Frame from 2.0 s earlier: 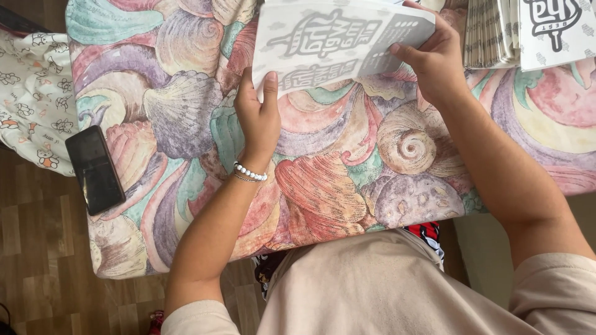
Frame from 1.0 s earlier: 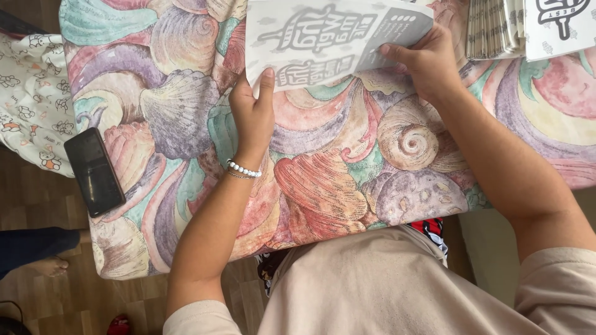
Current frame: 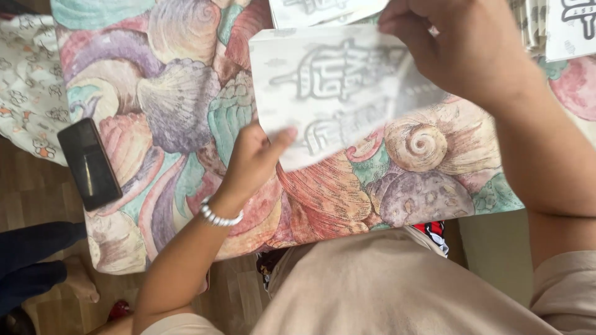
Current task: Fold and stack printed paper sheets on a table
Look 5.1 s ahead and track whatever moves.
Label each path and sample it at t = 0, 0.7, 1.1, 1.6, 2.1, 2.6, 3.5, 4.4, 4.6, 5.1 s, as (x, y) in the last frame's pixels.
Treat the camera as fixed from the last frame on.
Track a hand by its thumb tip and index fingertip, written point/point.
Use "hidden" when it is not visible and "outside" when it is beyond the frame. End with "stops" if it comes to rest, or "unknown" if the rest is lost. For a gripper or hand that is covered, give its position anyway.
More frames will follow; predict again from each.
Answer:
printed shawarma wrapper sheet: (343, 93) (362, 142) (362, 141) (361, 144) (360, 146) (360, 145) (369, 145) (368, 144) (369, 144) (375, 143)
left hand: (298, 132)/(300, 126) (299, 90)/(308, 82) (302, 88)/(303, 88) (296, 90)/(307, 89) (302, 97)/(309, 96) (301, 93)/(295, 102) (299, 108)/(318, 81) (281, 106)/(293, 83) (318, 121)/(325, 89) (335, 123)/(339, 87)
right hand: (398, 24)/(393, 32) (361, 78)/(362, 85) (365, 84)/(362, 85) (369, 98)/(348, 85) (374, 94)/(338, 92) (365, 94)/(318, 91) (365, 96)/(320, 90) (366, 99)/(321, 91) (365, 101)/(324, 91) (425, 90)/(398, 86)

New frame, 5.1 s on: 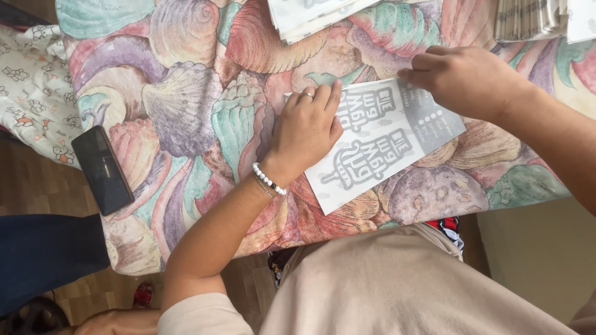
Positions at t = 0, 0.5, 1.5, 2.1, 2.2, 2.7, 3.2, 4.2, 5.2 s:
printed shawarma wrapper sheet: (380, 138) (379, 140) (377, 137) (373, 137) (371, 137) (373, 136) (373, 137) (386, 67) (380, 74)
left hand: (336, 119)/(339, 82) (336, 121)/(346, 82) (342, 124)/(351, 84) (326, 114)/(330, 86) (329, 112)/(334, 85) (328, 112)/(330, 87) (335, 110)/(334, 90) (329, 103)/(336, 90) (327, 151)/(333, 105)
right hand: (431, 79)/(402, 76) (436, 83)/(387, 79) (470, 67)/(456, 72) (435, 81)/(428, 84) (402, 85)/(395, 89) (432, 80)/(421, 89) (411, 91)/(405, 94) (407, 94)/(411, 87) (431, 87)/(425, 68)

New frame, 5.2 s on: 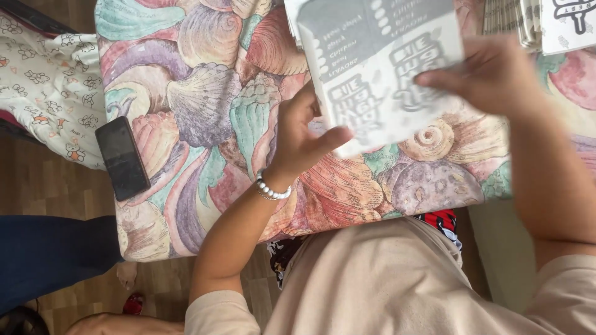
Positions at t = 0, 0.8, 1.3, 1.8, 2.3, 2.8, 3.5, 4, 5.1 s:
printed shawarma wrapper sheet: (384, 67) (390, 110) (385, 105) (393, 115) stops
left hand: (340, 123)/(344, 91) (317, 109)/(320, 103) (313, 111)/(319, 105) (328, 155)/(334, 148) (327, 154)/(331, 152) (330, 154)/(332, 153) (322, 147)/(331, 144) (325, 147)/(326, 150) (328, 152)/(333, 152)
right hand: (426, 83)/(421, 67) (387, 80)/(384, 55) (364, 164)/(360, 155) (366, 163)/(359, 157) (360, 149)/(357, 149) (358, 147)/(357, 149) (389, 143)/(381, 141) (403, 141)/(401, 137) (399, 143)/(409, 139)

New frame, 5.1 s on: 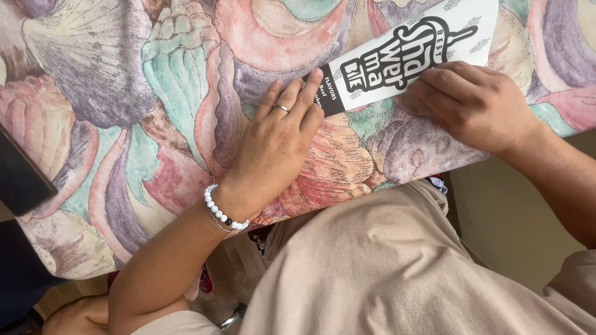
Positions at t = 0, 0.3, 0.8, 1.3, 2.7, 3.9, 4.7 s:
printed shawarma wrapper sheet: (396, 59) (396, 59) (413, 54) (393, 56) (396, 57) (420, 46) (357, 77)
left hand: (306, 120)/(313, 117) (303, 117)/(314, 114) (301, 120)/(315, 109) (300, 124)/(353, 98) (301, 126)/(359, 101) (321, 116)/(335, 89) (338, 73)/(346, 55)
right hand: (402, 95)/(416, 89) (404, 96)/(412, 86) (355, 59)/(359, 73) unknown

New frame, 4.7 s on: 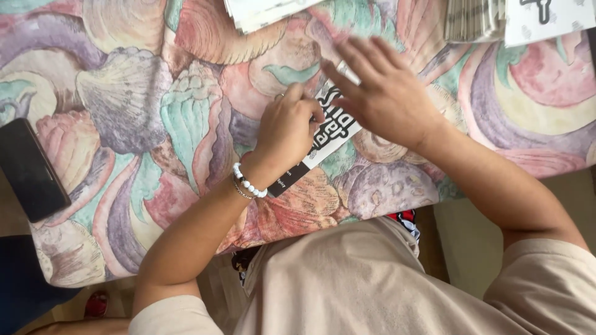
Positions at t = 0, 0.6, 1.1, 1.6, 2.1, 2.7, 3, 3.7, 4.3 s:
printed shawarma wrapper sheet: (326, 128) (332, 133) (301, 116) (379, 27) outside stops
printed shawarma wrapper sheet: (268, 9) (268, 9) (268, 9) (268, 9) (268, 9) (268, 9) outside outside outside
left hand: (314, 124)/(320, 112) (317, 134)/(309, 115) (280, 104)/(268, 121) (348, 13)/outside (257, 31)/(250, 1) (247, 2)/outside (252, 22)/(242, 3) outside outside
right hand: (331, 104)/(321, 65) (322, 114)/(336, 98) (404, 48)/(414, 51) (420, 22)/(417, 18) outside outside (267, 3)/outside outside outside

